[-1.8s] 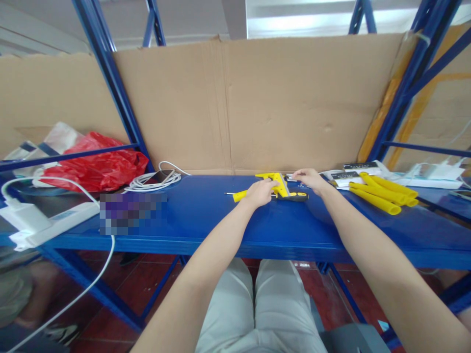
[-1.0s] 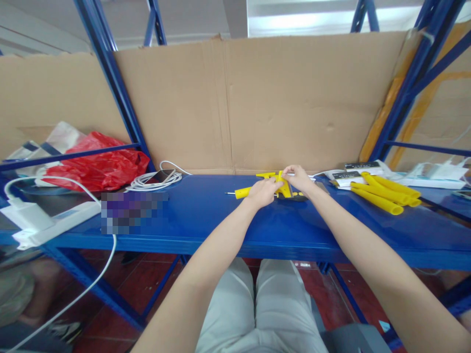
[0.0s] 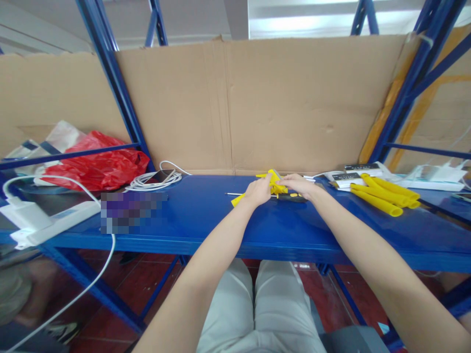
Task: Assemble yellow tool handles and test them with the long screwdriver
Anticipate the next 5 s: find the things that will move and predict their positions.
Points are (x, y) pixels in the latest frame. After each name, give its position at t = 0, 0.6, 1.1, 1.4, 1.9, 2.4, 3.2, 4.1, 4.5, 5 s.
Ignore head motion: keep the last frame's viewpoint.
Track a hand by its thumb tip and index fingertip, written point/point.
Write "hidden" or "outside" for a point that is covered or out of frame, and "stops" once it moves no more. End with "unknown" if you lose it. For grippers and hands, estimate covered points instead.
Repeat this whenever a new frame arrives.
yellow T-shaped scraper handle: (256, 190) (255, 191) (258, 177) (253, 181) (258, 195) (258, 195) (260, 194) (260, 193) (257, 194) (251, 195)
left hand: (267, 187)/(270, 176) (265, 188)/(269, 177) (260, 175)/(263, 162) (259, 168)/(262, 167) (269, 185)/(269, 180) (269, 187)/(271, 182) (274, 186)/(274, 182) (275, 183)/(275, 180) (269, 183)/(269, 179) (257, 185)/(257, 181)

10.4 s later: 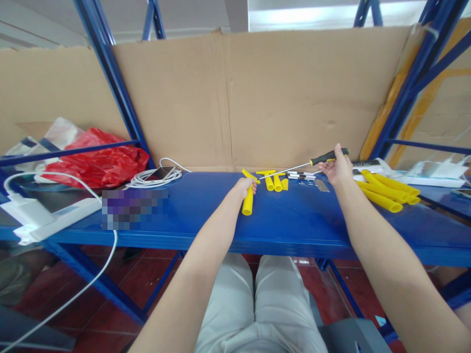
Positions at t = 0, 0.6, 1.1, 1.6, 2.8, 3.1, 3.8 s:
left hand: (257, 182)/(257, 179) (257, 175)/(257, 180) stops

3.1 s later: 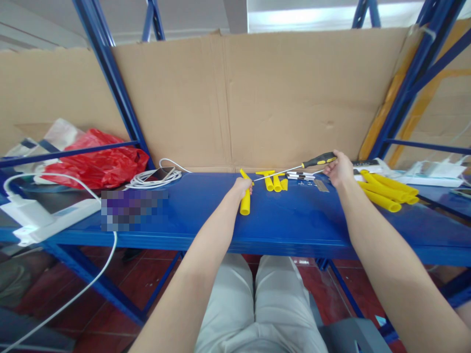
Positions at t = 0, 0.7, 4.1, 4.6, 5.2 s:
left hand: (253, 173)/(253, 179) (255, 174)/(254, 179) (255, 174)/(254, 180) (255, 179)/(254, 182) (251, 184)/(255, 181)

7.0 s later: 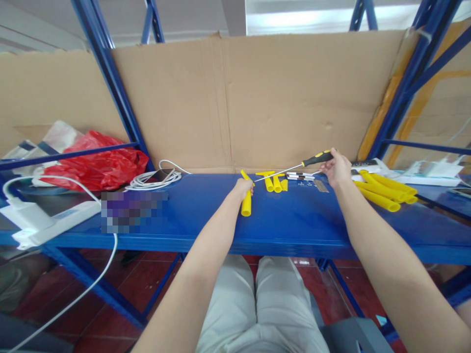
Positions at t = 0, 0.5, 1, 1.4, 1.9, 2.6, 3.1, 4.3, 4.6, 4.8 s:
yellow T-shaped scraper handle: (247, 193) (248, 192) (247, 191) (247, 191) (255, 191) (266, 186) stops
long screwdriver with black and yellow grip: (300, 164) (302, 169) (280, 182) (268, 192) stops
left hand: (256, 175)/(253, 179) (254, 183)/(255, 180) (250, 180)/(252, 177) (251, 181)/(253, 178) (256, 185)/(258, 172) (265, 188)/(277, 177) (266, 188)/(276, 180) (268, 186)/(277, 181) stops
right hand: (330, 142)/(334, 156) (329, 146)/(334, 155) (298, 173)/(304, 175) (284, 196)/(290, 189) (294, 184)/(295, 185) (306, 186)/(301, 185) (291, 177)/(290, 180) (279, 181)/(281, 178) stops

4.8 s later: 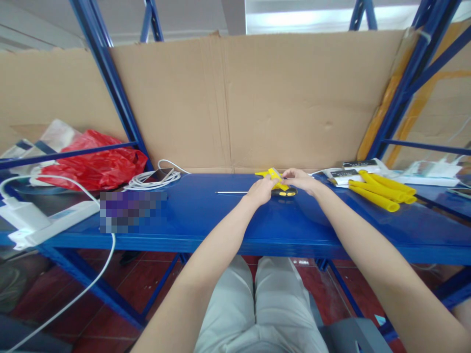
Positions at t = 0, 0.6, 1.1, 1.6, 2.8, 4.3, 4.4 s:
left hand: (268, 188)/(279, 182) (268, 186)/(279, 180) (266, 184)/(276, 176) (265, 189)/(278, 173) (279, 190)/(276, 169) (281, 191)/(282, 174) (281, 191)/(281, 173)
right hand: (280, 183)/(282, 178) (280, 180)/(282, 181) (280, 174)/(280, 173) (281, 174)/(282, 178) (309, 185)/(307, 185) (280, 173)/(284, 173) (280, 173)/(284, 173)

